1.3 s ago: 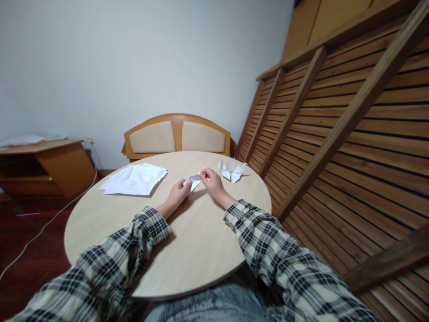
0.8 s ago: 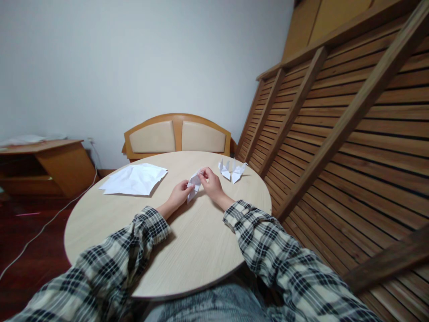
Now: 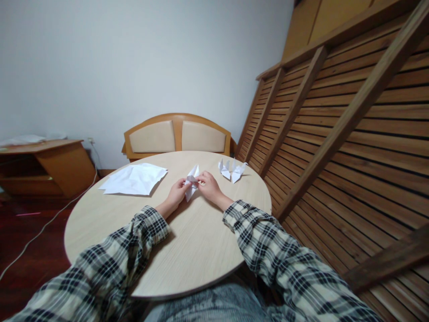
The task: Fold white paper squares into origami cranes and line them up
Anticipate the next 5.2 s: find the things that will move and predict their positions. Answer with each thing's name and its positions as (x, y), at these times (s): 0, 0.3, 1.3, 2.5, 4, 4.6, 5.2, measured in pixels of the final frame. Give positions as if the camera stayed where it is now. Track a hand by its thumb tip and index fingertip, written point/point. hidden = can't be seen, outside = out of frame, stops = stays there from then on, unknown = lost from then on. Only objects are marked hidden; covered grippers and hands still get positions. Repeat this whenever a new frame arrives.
right hand: (195, 182)/(193, 183) (197, 182)/(191, 181) (194, 185)/(186, 183) (194, 177)/(197, 172) (193, 180)/(197, 189) (195, 178)/(196, 186) (196, 178)/(197, 185)

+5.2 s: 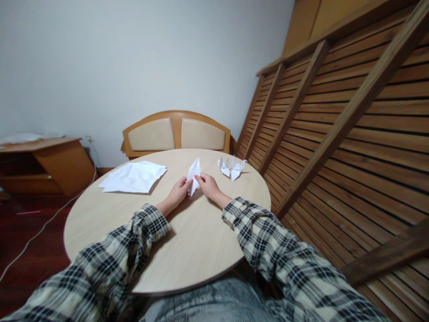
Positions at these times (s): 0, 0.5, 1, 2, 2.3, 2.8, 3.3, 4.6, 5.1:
white origami crane: (194, 177) (197, 178) (200, 183) (199, 193) stops
left hand: (195, 180)/(193, 184) (199, 184)/(197, 188) (203, 192)/(201, 195) (190, 177)/(191, 175) (190, 177)/(190, 176) stops
right hand: (195, 176)/(197, 183) (197, 174)/(198, 179) (198, 171)/(200, 176) (189, 181)/(188, 182) (188, 181)/(188, 182) (188, 181)/(188, 184) (189, 181)/(188, 182) (191, 179)/(190, 183) (191, 177)/(191, 182)

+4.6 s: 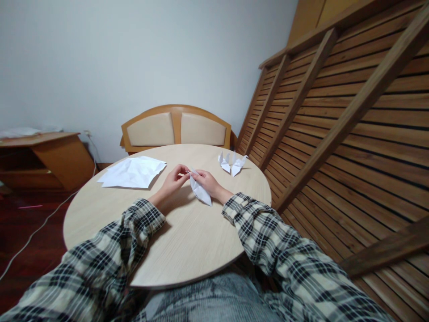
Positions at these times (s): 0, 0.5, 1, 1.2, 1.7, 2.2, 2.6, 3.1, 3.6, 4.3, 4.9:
white origami crane: (200, 189) (199, 189) (199, 189) (199, 190) (200, 190) (199, 190) (200, 190) (201, 191) (195, 184) (191, 185) (193, 175)
left hand: (191, 175)/(189, 174) (190, 173)/(188, 174) (187, 173)/(189, 174) (188, 173)/(190, 173) (187, 173)/(189, 173) (189, 174)/(187, 174) (189, 173)/(188, 180) (192, 175)/(192, 180) (185, 169)/(186, 174) (181, 167)/(181, 172) (178, 164)/(179, 174)

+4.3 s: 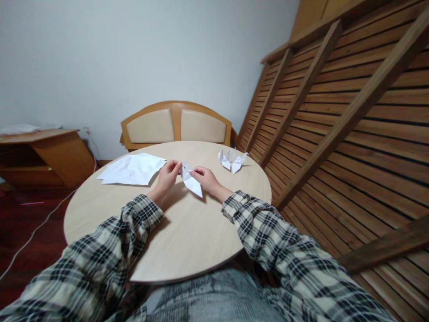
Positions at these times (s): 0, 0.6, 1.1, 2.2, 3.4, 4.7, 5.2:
white origami crane: (191, 182) (193, 172) (193, 169) (187, 172) (189, 179) (189, 176) (191, 168)
left hand: (181, 164)/(181, 168) (178, 161)/(179, 171) (185, 167)/(184, 172) (186, 169)/(187, 174) (186, 173)/(184, 182) (187, 170)/(184, 179) (183, 162)/(182, 172)
right hand: (188, 173)/(189, 175) (193, 168)/(195, 168) (191, 169)/(194, 168) (192, 164)/(192, 174) (190, 170)/(195, 179) (192, 165)/(198, 176) (196, 158)/(201, 170)

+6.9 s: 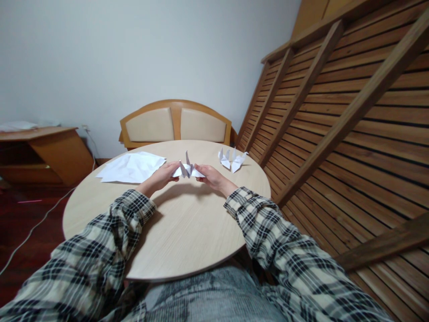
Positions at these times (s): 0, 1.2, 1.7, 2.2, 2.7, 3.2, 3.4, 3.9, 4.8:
white origami crane: (188, 169) (190, 168) (189, 167) (186, 166) (188, 165) (191, 163) (212, 161) (221, 161) (219, 159)
right hand: (193, 164)/(192, 171) (196, 163)/(197, 172) (197, 160)/(200, 172) (199, 162)/(202, 170) (202, 163)/(207, 169) (207, 162)/(211, 168) (221, 158)/(220, 165) (226, 165)/(226, 168) (225, 161)/(224, 165)

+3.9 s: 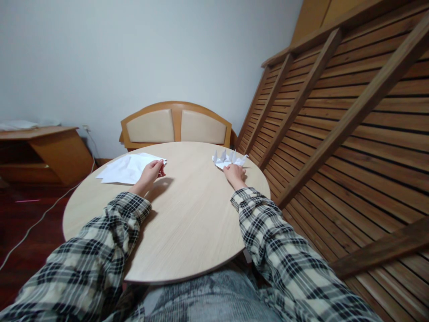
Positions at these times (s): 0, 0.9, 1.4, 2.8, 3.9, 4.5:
creased white paper square: (133, 166) (133, 166) (134, 166) (191, 163) (190, 168) (187, 168)
left hand: (165, 161)/(163, 168) (152, 162)/(148, 165) (153, 174)/(150, 173) (186, 175)/(183, 179) (170, 166)/(168, 167) (166, 165)/(165, 164)
right hand: (225, 167)/(226, 170) (224, 163)/(223, 168) (223, 163)/(222, 168) (199, 170)/(195, 165) (204, 172)/(202, 170) (203, 172)/(202, 169)

